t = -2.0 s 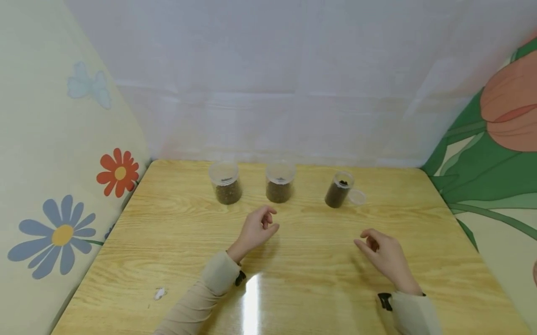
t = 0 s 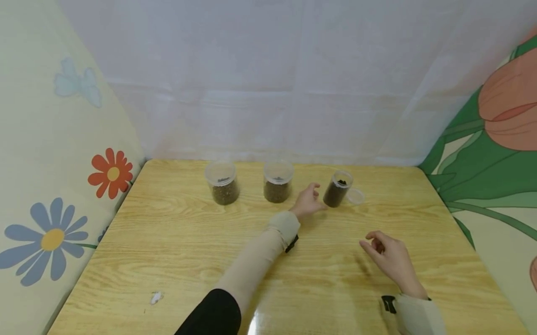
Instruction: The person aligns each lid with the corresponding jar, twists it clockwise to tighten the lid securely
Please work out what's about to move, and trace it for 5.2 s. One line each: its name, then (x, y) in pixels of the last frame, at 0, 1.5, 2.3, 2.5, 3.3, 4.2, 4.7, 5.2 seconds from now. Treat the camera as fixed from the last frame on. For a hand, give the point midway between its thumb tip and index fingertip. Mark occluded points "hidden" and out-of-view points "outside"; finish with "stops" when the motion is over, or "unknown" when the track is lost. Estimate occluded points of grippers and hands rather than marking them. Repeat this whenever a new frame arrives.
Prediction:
left hand: (328, 196) (346, 189) (346, 191) stops
right hand: (367, 243) (372, 245) (368, 227) (369, 217) (361, 199) (355, 196) (358, 195) (362, 198)

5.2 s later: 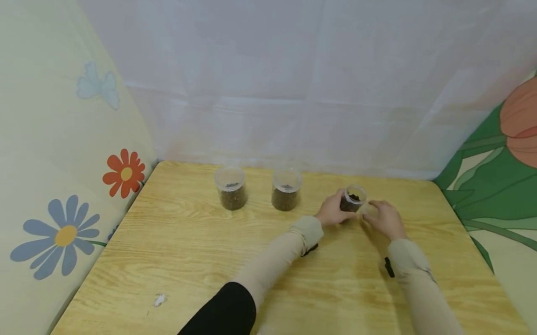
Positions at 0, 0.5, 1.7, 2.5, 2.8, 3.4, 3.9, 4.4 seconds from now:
small clear jar of dark tea leaves: (351, 202) (348, 207) (330, 227) (317, 233) (311, 233) (301, 231) (289, 230) (275, 227)
small translucent round lid: (369, 210) hidden (355, 231) (342, 238) (338, 241) (328, 240) (320, 237) (314, 236)
left hand: (358, 204) (355, 208) (337, 231) (325, 235) (320, 235) (310, 233) (299, 230) (283, 228)

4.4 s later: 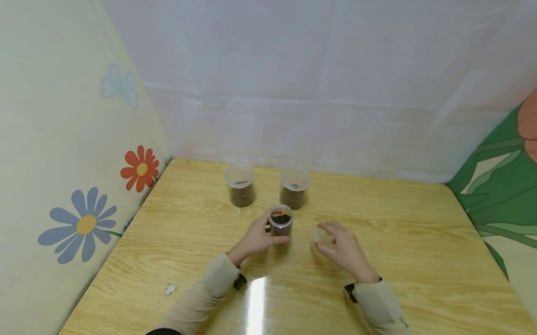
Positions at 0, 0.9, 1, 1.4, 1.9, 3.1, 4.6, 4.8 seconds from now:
small translucent round lid: (320, 234) (319, 236) (319, 236) (322, 237) (322, 237) (305, 220) (293, 223) (294, 223)
right hand: (320, 237) (319, 237) (319, 237) (322, 238) (322, 238) (304, 221) (290, 224) (290, 224)

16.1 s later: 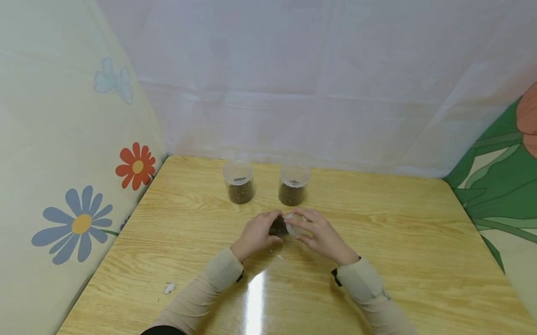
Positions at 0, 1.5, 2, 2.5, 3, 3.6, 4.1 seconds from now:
small clear jar of dark tea leaves: (281, 226) (287, 226) (296, 224) (313, 217) (328, 213) (340, 203) hidden
small translucent round lid: (294, 224) (292, 220) (299, 217) (317, 210) (332, 206) (343, 196) hidden
left hand: (285, 231) (291, 231) (301, 227) (319, 220) (333, 216) (345, 207) unknown
right hand: (294, 232) (341, 238) (354, 243) (359, 245) (363, 246) (370, 247) unknown

